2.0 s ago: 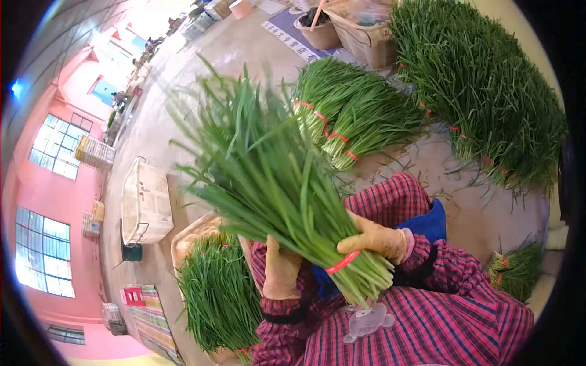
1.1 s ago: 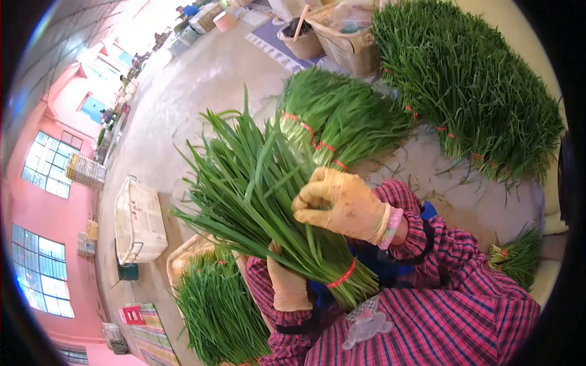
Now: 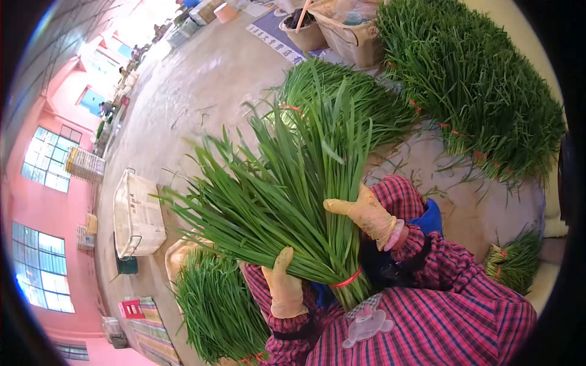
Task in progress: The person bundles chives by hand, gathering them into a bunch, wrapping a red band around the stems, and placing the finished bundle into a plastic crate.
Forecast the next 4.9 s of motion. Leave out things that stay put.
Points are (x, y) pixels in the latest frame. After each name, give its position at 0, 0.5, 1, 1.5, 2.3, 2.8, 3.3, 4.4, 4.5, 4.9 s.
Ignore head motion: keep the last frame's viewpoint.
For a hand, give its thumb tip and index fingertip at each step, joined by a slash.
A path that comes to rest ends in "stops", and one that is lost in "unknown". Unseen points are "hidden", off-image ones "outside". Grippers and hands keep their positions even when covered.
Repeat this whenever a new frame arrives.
chive bundle with red band: (298, 206) (299, 198) (284, 204) (307, 194) (302, 192) (327, 180) (297, 204) (230, 224) (227, 224) (206, 218)
left hand: (289, 252)/(275, 234) (300, 236)/(289, 223) (285, 235)/(273, 219) (298, 260)/(289, 234) (288, 244)/(276, 229) (268, 271)/(252, 247) (301, 271)/(315, 253) (244, 227)/(223, 219) (230, 227)/(222, 221) (230, 225)/(215, 219)
right hand: (326, 203)/(329, 177) (322, 202)/(321, 183) (322, 250)/(338, 188) (338, 231)/(321, 208) (337, 224)/(331, 216) (355, 175)/(341, 176) (343, 172)/(331, 175) (235, 243)/(210, 188) (260, 249)/(233, 199) (201, 251)/(175, 242)

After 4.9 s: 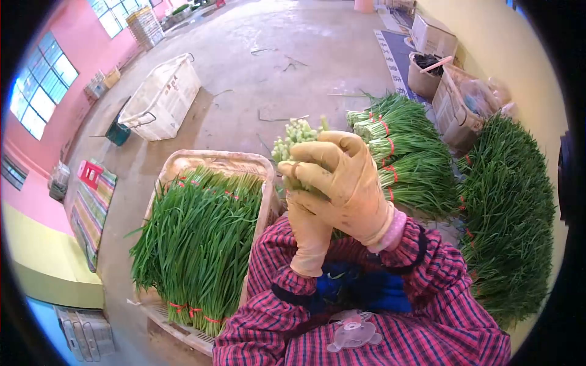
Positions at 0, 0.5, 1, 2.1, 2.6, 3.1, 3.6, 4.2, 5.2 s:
chive bundle with red band: (302, 160) (325, 191) (356, 152) (145, 230) (168, 251) (175, 245) (176, 245) (189, 249) (202, 250)
left hand: (329, 187)/(306, 168) (322, 194)/(302, 178) (332, 246)/(281, 180) (185, 292)/(175, 292) (186, 293)/(174, 294) (168, 297)/(155, 288) (172, 297)/(163, 290) (173, 297)/(166, 290) (193, 230)/(175, 210)
right hand: (303, 194)/(291, 164) (341, 179)/(343, 151) (320, 243)/(347, 174) (126, 243)/(102, 245) (154, 272)/(137, 276) (157, 275)/(151, 278) (157, 285)/(145, 282) (154, 255)/(150, 249) (318, 204)/(315, 194)

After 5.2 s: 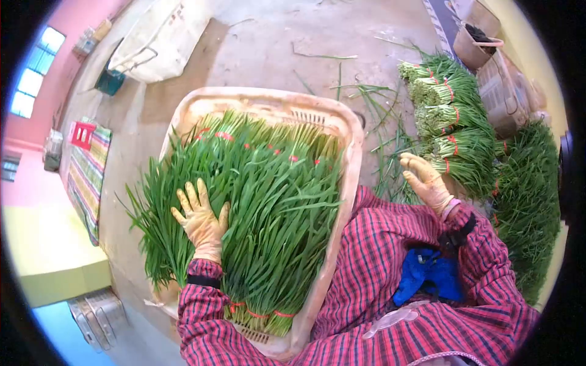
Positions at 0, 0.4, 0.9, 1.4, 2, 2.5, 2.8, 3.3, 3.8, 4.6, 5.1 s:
chive bundle with red band: (472, 146) (472, 146) (472, 146) (469, 146) (537, 171) (499, 252) (507, 267) (512, 269) (529, 237) (505, 218) (497, 218)
left hand: (227, 205)/(199, 179) (222, 199)/(197, 177) (264, 188)/(243, 168) (267, 192)/(250, 170) (408, 193)/(390, 162) (480, 241)/(485, 217) (481, 257)/(488, 221) (466, 274)/(482, 213) (485, 275)/(476, 229) (468, 245)/(461, 219) (471, 250)/(468, 228)
right hand: (405, 176)/(403, 163) (462, 185)/(453, 175) (454, 187)/(447, 185) (449, 145)/(441, 135) (541, 198)/(561, 183) (494, 288)/(509, 266) (482, 306)/(474, 280) (465, 332)/(466, 330) (506, 282)/(517, 210) (503, 228)/(496, 208) (496, 227)/(488, 207)

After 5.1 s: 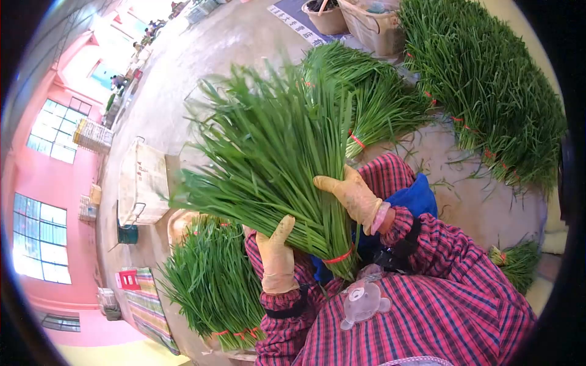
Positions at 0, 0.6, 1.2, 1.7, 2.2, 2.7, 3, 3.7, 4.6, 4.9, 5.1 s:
chive bundle with red band: (293, 178) (330, 178) (337, 176) (342, 171) (341, 172) (338, 171) (339, 175) (341, 175) (313, 171) (326, 179) (293, 184)
left hand: (290, 218)/(279, 205) (322, 211)/(316, 196) (335, 207)/(330, 193) (336, 208)/(331, 194) (334, 207)/(330, 194) (332, 206)/(328, 192) (331, 206)/(328, 194) (332, 207)/(325, 189) (331, 202)/(307, 170) (294, 234)/(300, 221) (285, 209)/(293, 193)
right hand: (316, 178)/(317, 165) (386, 151)/(402, 125) (345, 205)/(343, 193) (346, 199)/(350, 185) (345, 188)/(348, 179) (335, 171)/(338, 166) (330, 151)/(332, 145) (363, 80)/(351, 75) (334, 215)/(336, 177) (365, 186)/(345, 188) (345, 201)/(328, 196)

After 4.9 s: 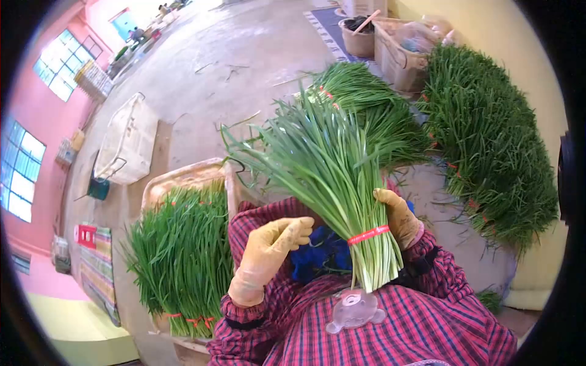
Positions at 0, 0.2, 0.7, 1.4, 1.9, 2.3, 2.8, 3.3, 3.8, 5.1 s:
chive bundle with red band: (339, 178) (306, 174) (306, 166) (307, 167) (296, 176) (293, 172) (299, 176) (303, 173) (305, 173) (301, 178)
left hand: (302, 221)/(305, 212) (294, 195)/(303, 183) (286, 198)/(279, 184) (280, 200)/(279, 185) (266, 205)/(276, 188) (274, 201)/(277, 186) (269, 204)/(279, 187) (272, 204)/(280, 189) (271, 204)/(279, 190) (269, 196)/(277, 183)
right hand: (375, 193)/(354, 191) (352, 203)/(334, 195) (343, 180)/(340, 168) (335, 202)/(338, 180) (361, 187)/(393, 142) (311, 174)/(320, 163) (357, 182)/(353, 169) (342, 190)/(358, 169) (342, 164)/(347, 167) (361, 134)/(375, 112)

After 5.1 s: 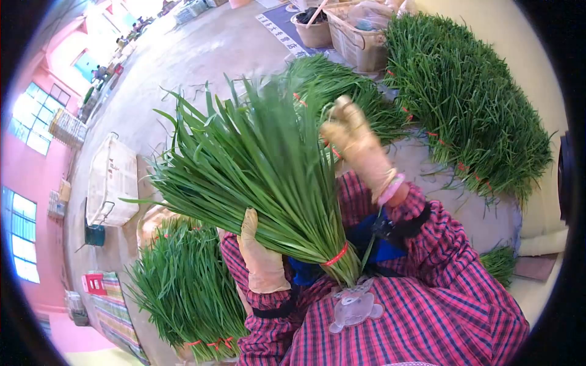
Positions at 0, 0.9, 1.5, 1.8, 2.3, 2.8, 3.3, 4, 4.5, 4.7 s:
chive bundle with red band: (275, 188) (279, 155) (258, 150) (217, 112) (238, 275) (258, 263) (254, 267) (168, 313) (215, 246) (219, 244)
left hand: (246, 213)/(252, 198) (215, 189)/(204, 167) (273, 155)/(249, 132) (242, 126)/(180, 73) (260, 252)/(237, 217) (279, 242)/(245, 204) (276, 244)/(236, 205) (171, 301)/(148, 268) (215, 219)/(190, 214) (219, 219)/(195, 216)
right hand: (324, 130)/(335, 103) (280, 168)/(270, 129) (264, 174)/(255, 130) (212, 169)/(208, 101) (269, 213)/(264, 166) (273, 200)/(278, 193) (309, 128)/(305, 102) (252, 206)/(240, 169) (273, 199)/(264, 187) (263, 211)/(255, 201)

